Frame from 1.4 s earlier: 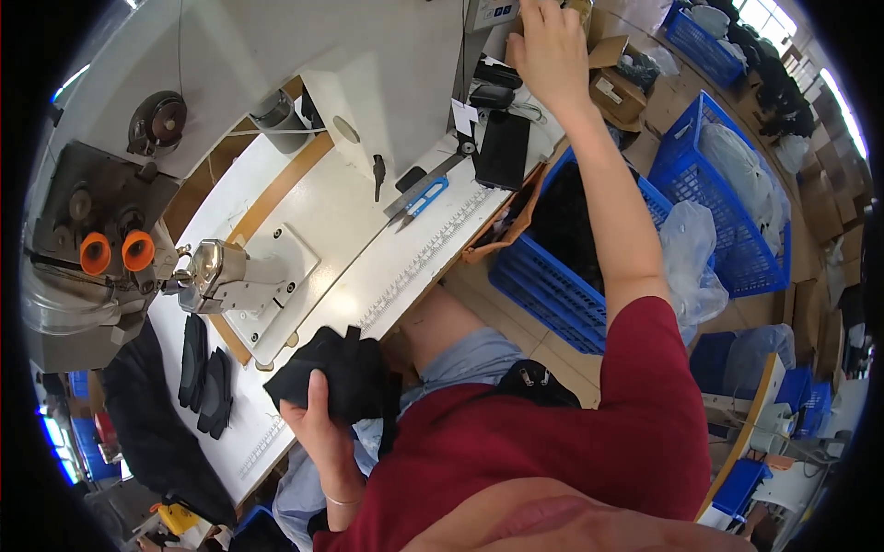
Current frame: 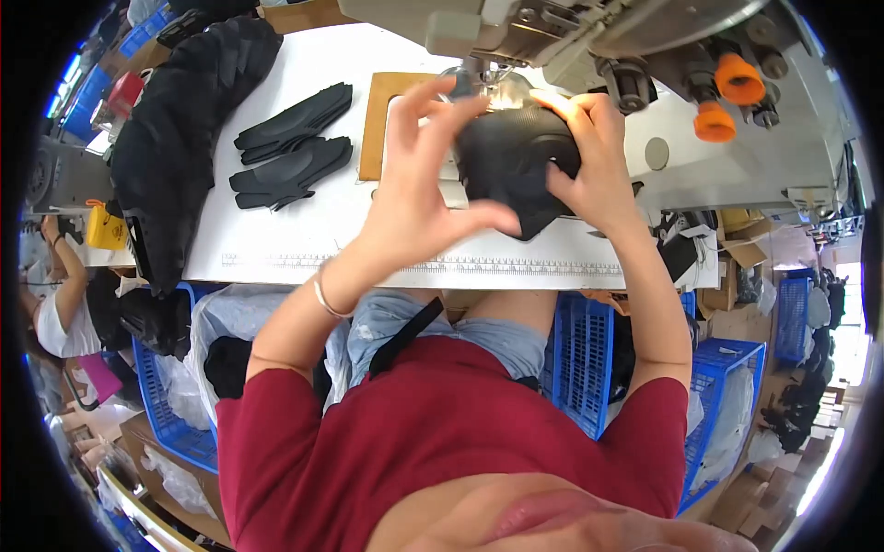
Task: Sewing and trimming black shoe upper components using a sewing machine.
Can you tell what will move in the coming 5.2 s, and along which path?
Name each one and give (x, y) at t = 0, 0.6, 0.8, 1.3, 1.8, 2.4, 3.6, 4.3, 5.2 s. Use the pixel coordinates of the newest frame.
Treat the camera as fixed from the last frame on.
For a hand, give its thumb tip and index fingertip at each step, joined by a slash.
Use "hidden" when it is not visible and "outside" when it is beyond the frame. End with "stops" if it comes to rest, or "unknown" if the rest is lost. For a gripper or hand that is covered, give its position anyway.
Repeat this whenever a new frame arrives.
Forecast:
black shoe upper: (515, 166) (477, 147) (495, 123) (498, 118) (495, 120) (491, 116) stops
left hand: (509, 198)/(484, 107) (431, 163)/(449, 134) (454, 146)/(485, 122) (474, 141)/(489, 112) (486, 144)/(492, 121) (486, 143)/(494, 116) (488, 137)/(497, 115) stops
right hand: (544, 167)/(539, 101) (509, 182)/(511, 141) (560, 133)/(543, 100) (555, 113)/(536, 83) (810, 248)/(819, 241) (839, 217)/(831, 213) (837, 219)/(829, 212) (836, 219)/(828, 211) (841, 206)/(837, 199)

